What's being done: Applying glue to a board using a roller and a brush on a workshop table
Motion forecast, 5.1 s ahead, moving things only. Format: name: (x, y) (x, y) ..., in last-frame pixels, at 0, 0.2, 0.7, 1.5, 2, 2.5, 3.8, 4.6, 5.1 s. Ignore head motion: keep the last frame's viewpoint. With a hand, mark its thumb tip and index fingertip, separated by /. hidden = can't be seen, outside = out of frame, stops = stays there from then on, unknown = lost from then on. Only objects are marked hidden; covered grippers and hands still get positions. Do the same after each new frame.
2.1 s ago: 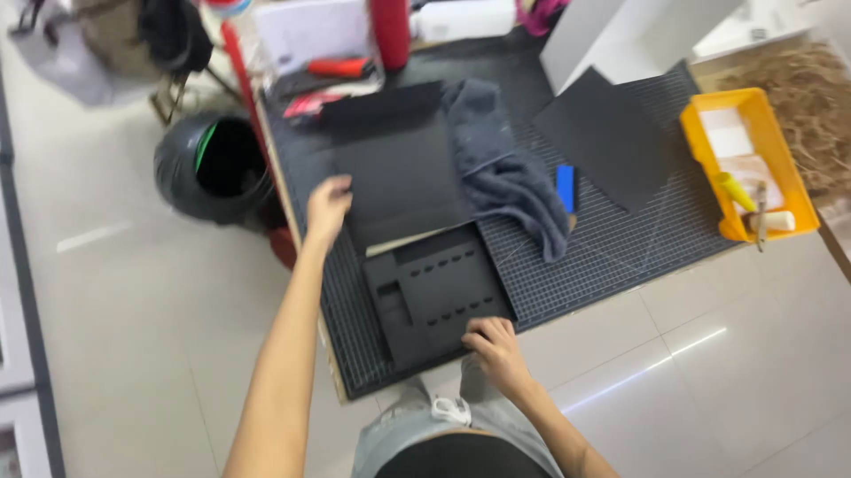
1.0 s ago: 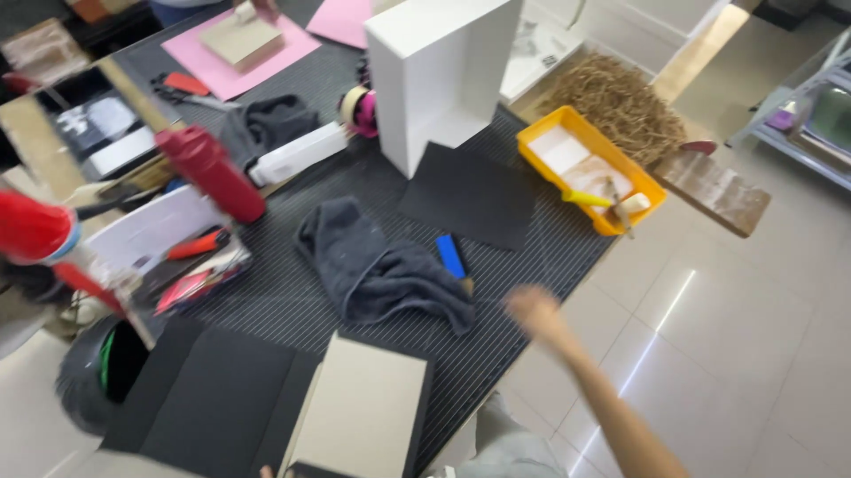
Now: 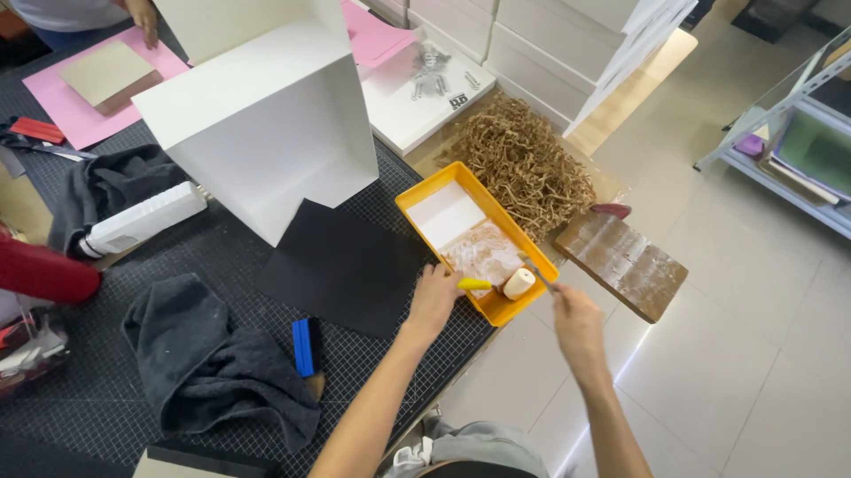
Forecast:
black box tray with bare board bottom: (199, 465) (199, 465) (199, 465) (199, 465) (199, 465) (199, 465) outside (279, 422) (279, 424)
glue roller with yellow handle: (495, 285) (497, 282) (470, 258) (454, 221) (495, 262) (473, 239) (507, 270) (472, 251) (514, 267)
small wooden-handled brush: (540, 276) (557, 281) (501, 285) (500, 300) (500, 309) stops
dark grey towel: (213, 365) (213, 365) (213, 365) (213, 365) (213, 365) (210, 370) (159, 292) stops
left hand: (466, 292)/(463, 277) (471, 286)/(463, 296) (465, 312)/(461, 293) (487, 337)/(496, 315) outside (306, 416)/(250, 369) outside outside outside
right hand: (559, 298)/(551, 285) (578, 301)/(566, 292) (513, 292)/(520, 276) (467, 238)/(461, 223) (520, 283)/(506, 268) (486, 257)/(481, 240) (527, 291)/(517, 273) (494, 270)/(479, 258) (535, 284)/(522, 272)

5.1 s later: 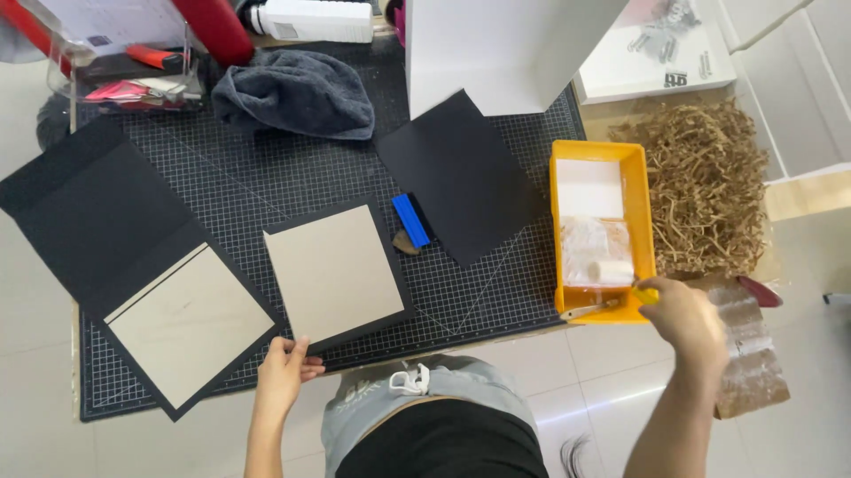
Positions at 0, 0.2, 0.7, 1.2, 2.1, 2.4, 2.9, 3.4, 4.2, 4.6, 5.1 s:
glue roller with yellow handle: (633, 281) (630, 240) (641, 271) (616, 247) (596, 233) (605, 235) (638, 272) (392, 285) (295, 262) (341, 241) (373, 265)
left hand: (304, 339)/(304, 351) (306, 338)/(303, 351) (304, 337)/(302, 350) (305, 338)/(303, 352) (304, 340)/(303, 352) (306, 339)/(307, 351) (304, 340)/(302, 349) (342, 350)/(335, 359) (337, 359)/(334, 366) stops
right hand: (647, 311)/(637, 291) (642, 268)/(639, 246) (661, 297)/(645, 275) (635, 279)/(618, 258) (612, 265)/(598, 240) (617, 266)/(608, 245) (655, 299)/(647, 277) (415, 337)/(411, 299) (311, 296)/(309, 271) (356, 275)/(351, 253) (395, 297)/(386, 276)

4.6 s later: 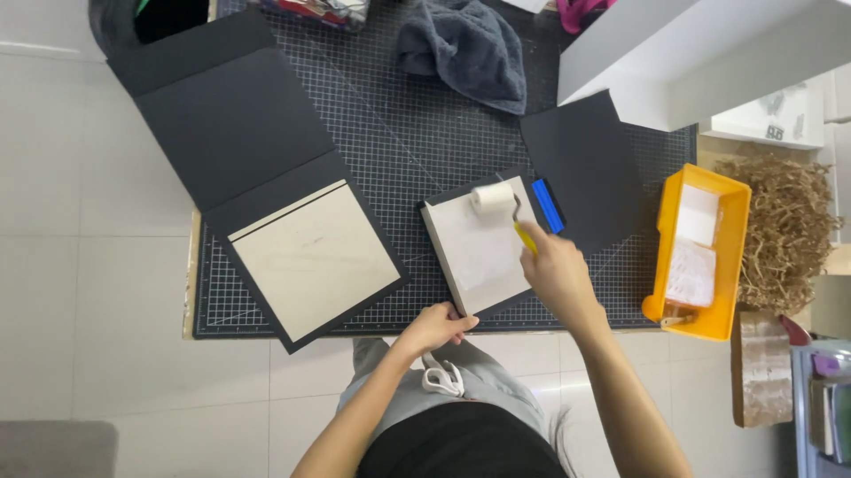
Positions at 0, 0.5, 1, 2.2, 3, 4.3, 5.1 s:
glue roller with yellow handle: (515, 215) (551, 247) (568, 267) (742, 298) (763, 273) (493, 260) (465, 217)
left hand: (475, 323)/(463, 327) (478, 323)/(465, 326) (478, 322)/(466, 326) (488, 318)/(475, 324) (496, 318)/(483, 324) (480, 330)/(461, 324) (453, 330)/(457, 321)
right hand: (528, 252)/(520, 229) (575, 282)/(559, 259) (597, 299)/(580, 276) (755, 320)/(748, 313) (785, 296)/(774, 284) (507, 305)/(499, 278) (478, 250)/(472, 232)

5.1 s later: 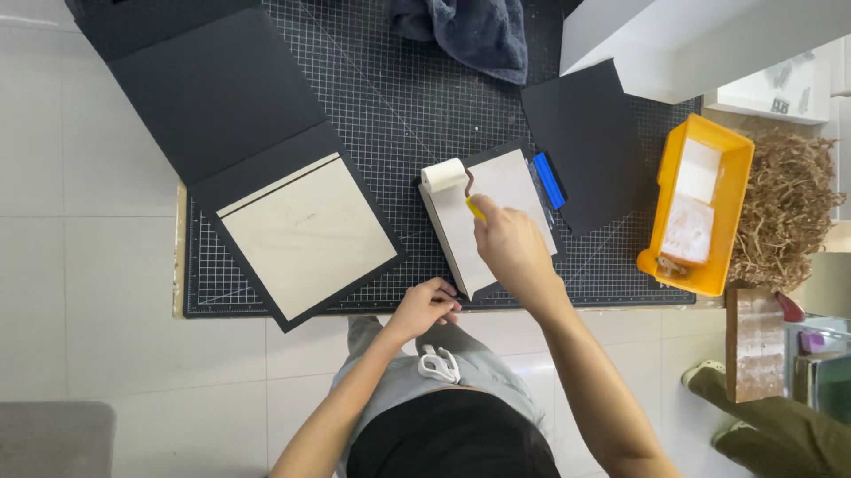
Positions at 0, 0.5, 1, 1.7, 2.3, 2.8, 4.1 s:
glue roller with yellow handle: (465, 190) (472, 210) (488, 175) (503, 166) (528, 163) (544, 162) (566, 204)
right hand: (479, 224)/(473, 206) (490, 241)/(480, 224) (504, 208)/(494, 191) (521, 198)/(511, 180) (546, 195)/(534, 175) (564, 192)/(553, 173) (591, 236)/(577, 217)

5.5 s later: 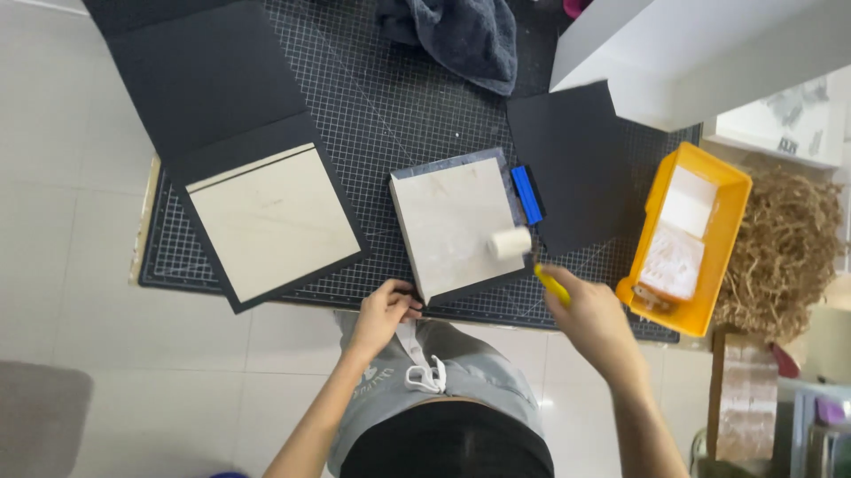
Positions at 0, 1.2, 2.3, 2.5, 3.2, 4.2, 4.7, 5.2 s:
black box tray with bare board bottom: (459, 226) (438, 265) stops
glue roller with yellow handle: (531, 259) (464, 334) (421, 335) (435, 336) (477, 338) (512, 347) (506, 339) (515, 345)
left hand: (413, 300)/(415, 291) (393, 318)/(396, 316) (392, 314)/(398, 311) (393, 312)/(398, 309) (395, 316)/(396, 316) stops
right hand: (549, 297)/(541, 272) (503, 356)/(481, 337) (460, 356)/(438, 336) (478, 360)/(455, 341) (518, 363)/(496, 340) (555, 373)/(532, 353) (549, 364)/(527, 346) (558, 372)/(533, 351)

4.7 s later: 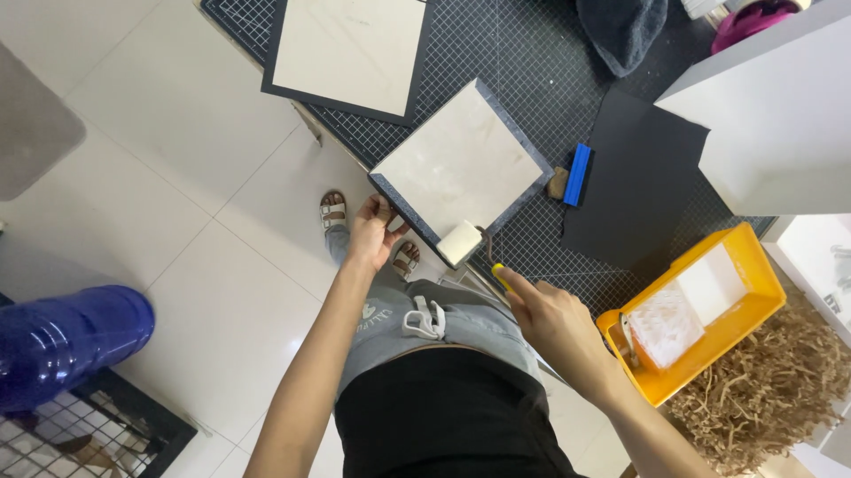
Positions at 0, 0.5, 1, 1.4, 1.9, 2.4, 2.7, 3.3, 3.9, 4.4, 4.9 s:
glue roller with yellow handle: (484, 254) (489, 262) (411, 163) (522, 241) (463, 151) (481, 138) (510, 132) (501, 80) (613, 177) (559, 158) (559, 155)
left hand: (385, 194)/(392, 199) (384, 194)/(390, 199) (385, 195)/(391, 201) (387, 199)/(391, 203) (387, 198)/(390, 203) (388, 198)/(389, 202) (387, 198)/(389, 201) (389, 198)/(389, 197) (393, 219)/(395, 203) (391, 179)/(400, 192) (391, 181)/(394, 198)
right hand: (509, 299)/(498, 274) (515, 307)/(502, 279) (434, 197)/(421, 179) (552, 278)/(534, 253) (489, 180)/(472, 161) (504, 170)/(486, 150) (532, 160)/(516, 138) (522, 101)/(508, 78) (647, 206)/(627, 189) (545, 193)/(553, 175) (551, 184)/(562, 171)

